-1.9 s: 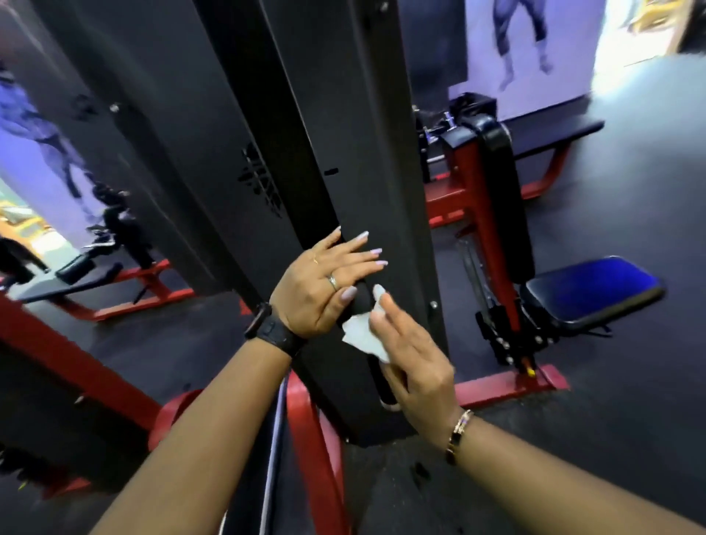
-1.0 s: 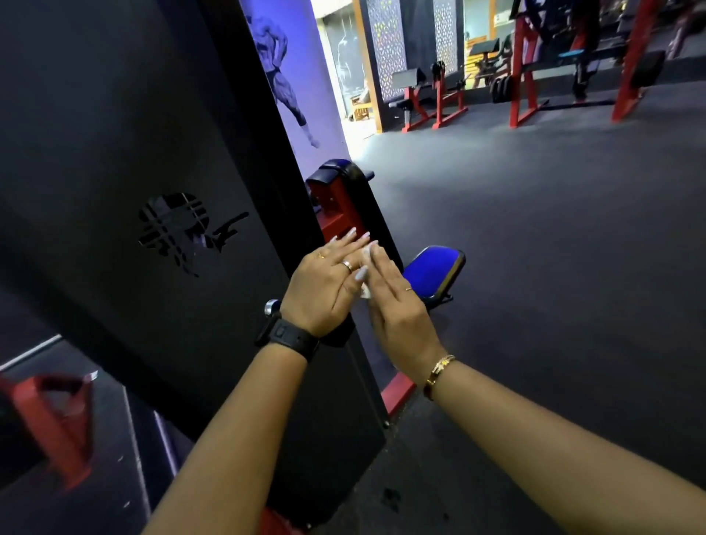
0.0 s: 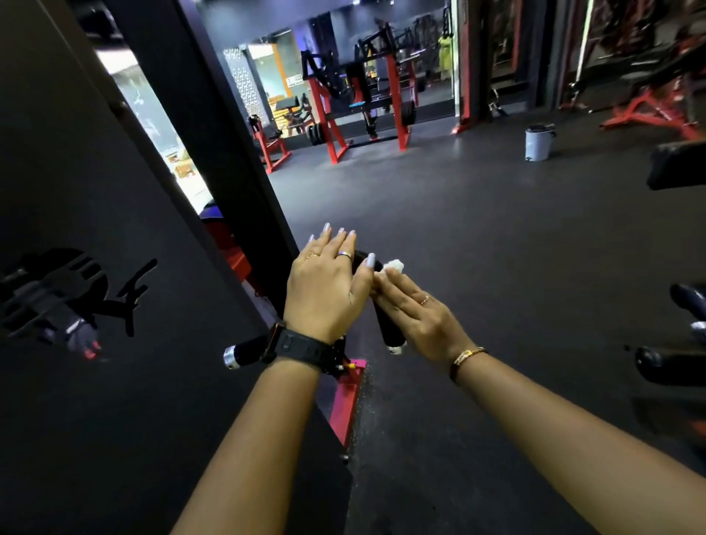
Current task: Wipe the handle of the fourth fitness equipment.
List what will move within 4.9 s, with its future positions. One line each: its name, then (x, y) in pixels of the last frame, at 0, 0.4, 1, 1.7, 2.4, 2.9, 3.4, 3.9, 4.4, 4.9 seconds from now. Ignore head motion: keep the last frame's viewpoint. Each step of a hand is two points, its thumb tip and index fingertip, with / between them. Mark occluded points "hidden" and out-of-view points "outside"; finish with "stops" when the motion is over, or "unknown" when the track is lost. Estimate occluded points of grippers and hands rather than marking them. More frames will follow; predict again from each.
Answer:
white wet wipe: (392, 269) (397, 284) (393, 314) (358, 290) (315, 262) (313, 270) (325, 262) (320, 259) (316, 244) (355, 256)
left hand: (369, 255)/(349, 232) (372, 262)/(353, 230) (351, 295)/(349, 239) (347, 292)/(341, 237) (323, 277)/(277, 228) (312, 277)/(273, 231) (311, 277)/(272, 231) (313, 277)/(274, 230) (309, 273)/(271, 231) (316, 268)/(280, 230)
right hand: (391, 302)/(377, 280) (390, 306)/(367, 298) (389, 336)/(378, 326) (388, 360)/(390, 357) (323, 262)/(313, 239) (332, 268)/(307, 250) (348, 270)/(316, 259) (331, 265)/(318, 243) (335, 260)/(319, 242) (364, 283)/(345, 275)

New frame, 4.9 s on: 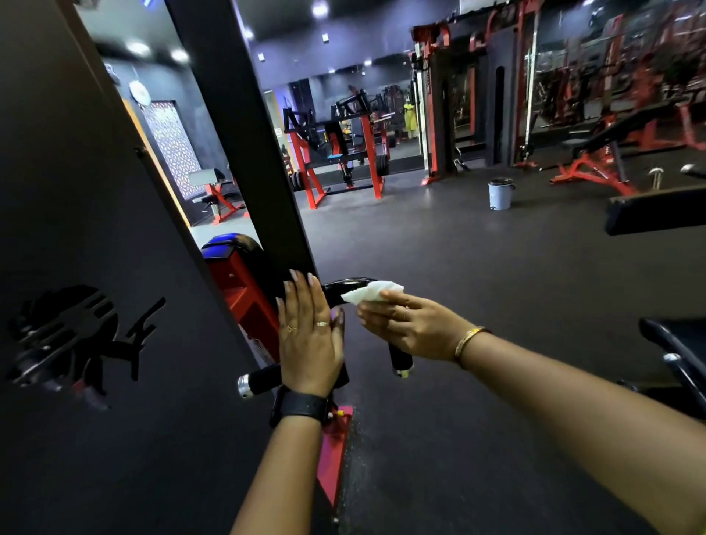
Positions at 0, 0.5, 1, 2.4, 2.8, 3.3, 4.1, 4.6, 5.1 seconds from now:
white wet wipe: (372, 292) (375, 313) (385, 340) (328, 283) (348, 279) (377, 277) (385, 340) (384, 266) (342, 271)
left hand: (339, 304)/(308, 267) (363, 319)/(342, 276) (357, 323)/(353, 276) (354, 331)/(328, 282) (360, 329)/(336, 277) (363, 318)/(337, 275) (363, 324)/(338, 274) (362, 325)/(337, 274) (361, 313)/(336, 272)
right hand: (382, 319)/(362, 311) (383, 345)/(370, 332) (399, 377)/(395, 357) (357, 297)/(341, 275) (353, 286)/(353, 282) (383, 284)/(368, 288) (382, 344)/(386, 359) (391, 263)/(381, 269) (357, 292)/(351, 257)

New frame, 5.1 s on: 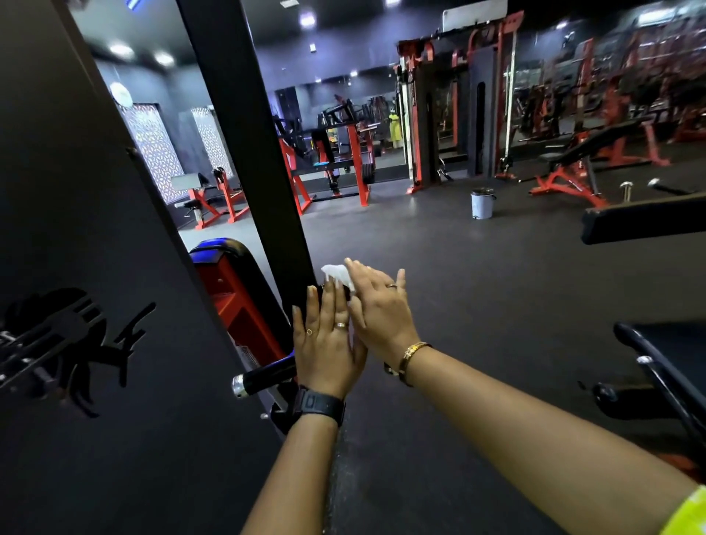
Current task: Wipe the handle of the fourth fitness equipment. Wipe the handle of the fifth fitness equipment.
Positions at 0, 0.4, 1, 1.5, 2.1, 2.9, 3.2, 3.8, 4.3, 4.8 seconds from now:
white wet wipe: (338, 275) (395, 276) (469, 275) (560, 280) (609, 247) (693, 224) (685, 226) (650, 209) (704, 203) outside
left hand: (356, 317)/(332, 276) (358, 320)/(332, 277) (464, 290)/(448, 260) (537, 279)/(536, 273) (581, 241)/(585, 244) (688, 192)/(677, 200) (684, 189)/(685, 204) (662, 194)/(650, 200) (699, 195)/(704, 195) outside
right hand: (353, 296)/(346, 261) (395, 308)/(389, 279) (473, 276)/(461, 273) (571, 289)/(572, 283) (657, 280)/(656, 271) (702, 225)/(704, 204) outside/(705, 204) (681, 177)/(678, 167) (700, 199)/outside outside

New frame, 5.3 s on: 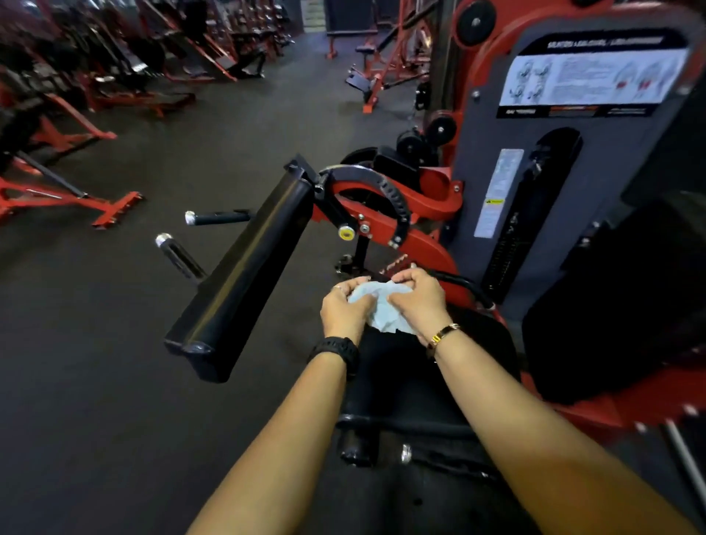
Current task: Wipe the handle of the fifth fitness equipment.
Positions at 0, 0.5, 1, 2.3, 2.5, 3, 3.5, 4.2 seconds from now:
white wet wipe: (383, 306) (398, 370) (420, 414) (434, 450) (427, 459) (436, 459) (463, 464) (482, 468)
left hand: (372, 296)/(366, 284) (409, 350)/(408, 354) (416, 397)/(423, 395) (402, 438)/(406, 433) (409, 444)/(406, 433) (418, 457)/(408, 434) (437, 475)/(438, 443) (464, 485)/(473, 456)
right hand: (396, 298)/(391, 281) (406, 368)/(410, 335) (426, 409)/(422, 406) (411, 457)/(411, 438) (437, 474)/(426, 449) (445, 480)/(436, 456) (474, 484)/(464, 461) (493, 478)/(488, 460)

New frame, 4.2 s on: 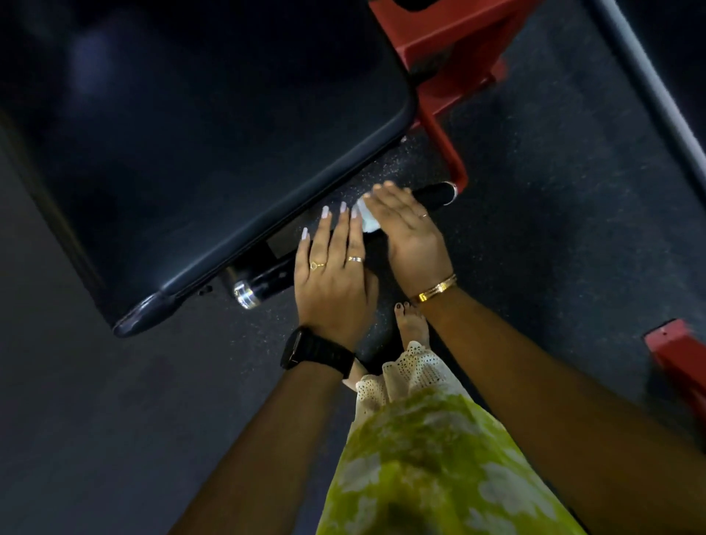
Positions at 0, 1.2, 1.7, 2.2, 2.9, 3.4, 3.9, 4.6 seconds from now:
white wet wipe: (367, 214) (444, 188) (433, 182) (416, 187) (436, 234) (388, 230) (314, 283) (240, 291)
left hand: (352, 263)/(344, 211) (401, 230)/(400, 180) (398, 233)/(402, 180) (376, 248)/(374, 192) (381, 248)/(373, 193) (364, 248)/(357, 200) (296, 299)/(270, 253) (238, 322)/(206, 284)
right hand: (388, 216)/(371, 196) (455, 204)/(442, 179) (432, 197)/(421, 180) (427, 196)/(411, 186) (441, 248)/(442, 216) (387, 244)/(373, 217) (314, 284)/(311, 267) (251, 282)/(239, 275)

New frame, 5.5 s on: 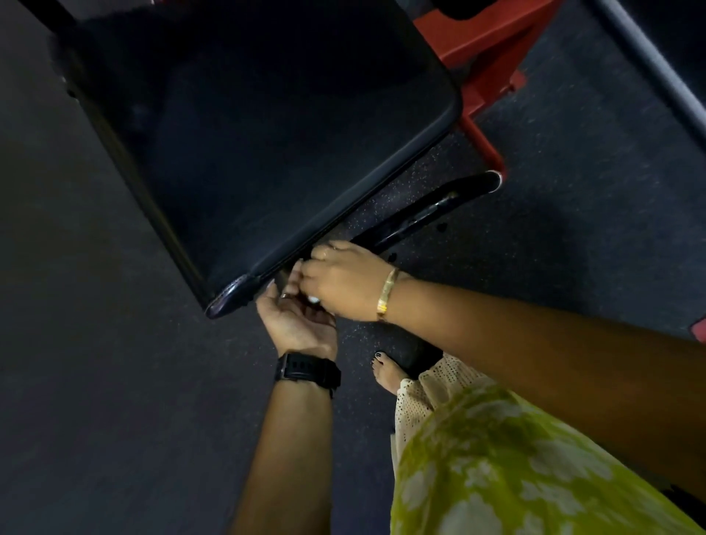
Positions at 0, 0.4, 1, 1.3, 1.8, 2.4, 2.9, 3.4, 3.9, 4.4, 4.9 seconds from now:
white wet wipe: (313, 298) (356, 252) (342, 245) (389, 212) (404, 206) (429, 191) (462, 170) (469, 171) (461, 164) (370, 210) hidden
left hand: (276, 280)/(306, 264) (320, 266)/(316, 246) (361, 279)/(321, 243) (360, 292)/(321, 242) (376, 286)/(342, 232) (412, 247)/(391, 202) (443, 229)/(431, 179) (476, 223)/(468, 168) (425, 249)/(419, 188) (372, 265)/(327, 232) (374, 281)/(336, 232)
right hand: (320, 291)/(309, 288) (361, 250)/(349, 246) (349, 238)/(336, 230) (402, 213)/(395, 211) (425, 203)/(408, 197) (444, 184)/(424, 180) (465, 204)/(447, 183) (486, 202)/(472, 173) (475, 182)/(461, 149) (347, 226)/(337, 203) unknown

